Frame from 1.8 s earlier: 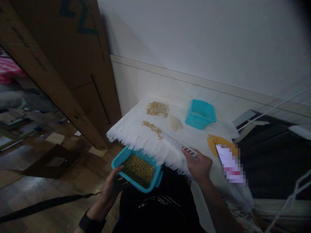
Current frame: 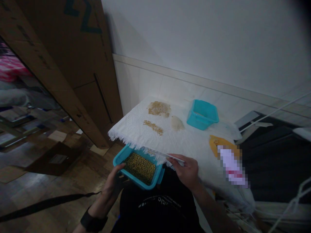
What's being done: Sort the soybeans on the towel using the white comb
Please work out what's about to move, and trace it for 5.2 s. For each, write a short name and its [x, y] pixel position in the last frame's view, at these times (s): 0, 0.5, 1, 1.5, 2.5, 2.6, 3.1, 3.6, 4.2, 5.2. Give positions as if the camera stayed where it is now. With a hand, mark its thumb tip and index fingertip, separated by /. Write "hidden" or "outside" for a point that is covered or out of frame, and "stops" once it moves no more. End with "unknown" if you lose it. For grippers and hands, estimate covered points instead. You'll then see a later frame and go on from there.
teal plastic tub of soybeans: [138, 168] [139, 167] [138, 167] [139, 167] [140, 167] [139, 167] [140, 167] [139, 167] [140, 167] [145, 172]
white plastic comb: [163, 157] [177, 137] [173, 137] [168, 136] [160, 151] [164, 147] [177, 135] [179, 137] [181, 139] [182, 141]
left hand: [125, 163]/[127, 164] [125, 163]/[127, 165] [125, 163]/[126, 164] [125, 162]/[127, 164] [126, 163]/[127, 165] [126, 163]/[127, 165] [126, 163]/[128, 164] [126, 163]/[127, 164] [126, 163]/[128, 163] [128, 167]/[132, 168]
right hand: [170, 156]/[167, 156] [181, 141]/[182, 141] [177, 139]/[178, 140] [172, 140]/[172, 140] [166, 152]/[164, 153] [171, 147]/[170, 148] [180, 137]/[181, 138] [182, 139]/[183, 140] [184, 143]/[185, 144] [186, 146]/[186, 146]

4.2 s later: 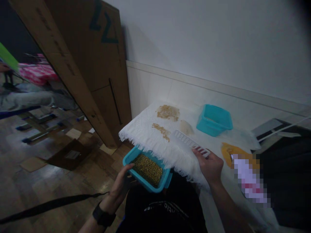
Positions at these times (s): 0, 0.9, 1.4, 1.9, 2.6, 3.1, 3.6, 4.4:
teal plastic tub of soybeans: [147, 169] [152, 174] [151, 174] [152, 173] [155, 176] stops
white plastic comb: [190, 144] [191, 146] [194, 140] [169, 131] [183, 125] [181, 126] [182, 126] [190, 141]
left hand: [134, 164]/[136, 164] [135, 167]/[139, 169] [135, 168]/[138, 170] [136, 167]/[139, 168] [140, 170]/[141, 169] stops
right hand: [193, 148]/[194, 149] [195, 152]/[195, 152] [199, 144]/[199, 144] [173, 134]/[175, 133] [186, 127]/[191, 129] [183, 129]/[188, 131] [186, 129]/[190, 132] [197, 145]/[199, 149]

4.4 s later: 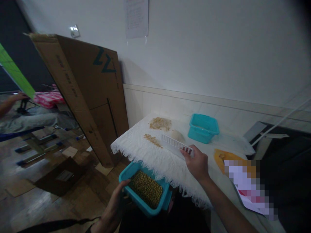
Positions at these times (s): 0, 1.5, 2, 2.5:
white plastic comb: [176, 146] [172, 155] [170, 160] [167, 159]
right hand: [182, 150]/[186, 154] [177, 155]/[181, 161] [174, 162]/[177, 167] [172, 160]/[176, 165]

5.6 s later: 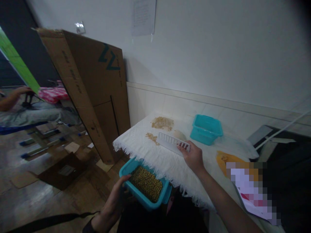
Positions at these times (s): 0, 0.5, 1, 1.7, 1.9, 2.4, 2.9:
white plastic comb: [173, 143] [174, 143] [172, 144] [170, 145] [168, 147] [166, 159] [164, 166]
right hand: [178, 145]/[181, 147] [179, 145]/[182, 148] [177, 145]/[180, 148] [173, 147]/[177, 151] [173, 149]/[174, 150] [172, 161]/[168, 161] [170, 168]/[168, 168]

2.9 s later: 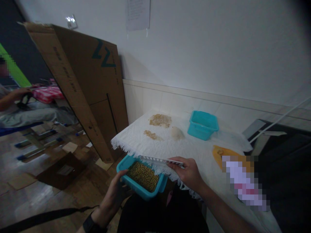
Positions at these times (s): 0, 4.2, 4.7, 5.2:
white plastic comb: [161, 161] [155, 123] [165, 121] [161, 120]
small pile of loose soybeans: [152, 135] [154, 128] stops
right hand: [167, 163]/[165, 163] [160, 125]/[159, 124] [170, 125]/[169, 124] [166, 124]/[165, 125]

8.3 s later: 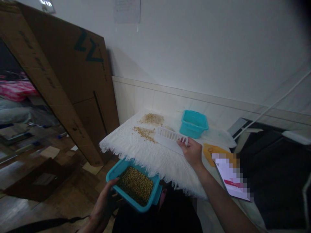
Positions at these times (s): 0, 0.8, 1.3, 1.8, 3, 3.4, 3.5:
white plastic comb: [172, 138] [170, 139] [169, 140] [162, 143] [169, 138] [167, 138] [167, 138]
right hand: [178, 141]/[181, 145] [177, 142]/[179, 146] [177, 142]/[180, 148] [169, 146]/[170, 147] [175, 138]/[177, 145] [173, 141]/[175, 146] [173, 141]/[175, 146]

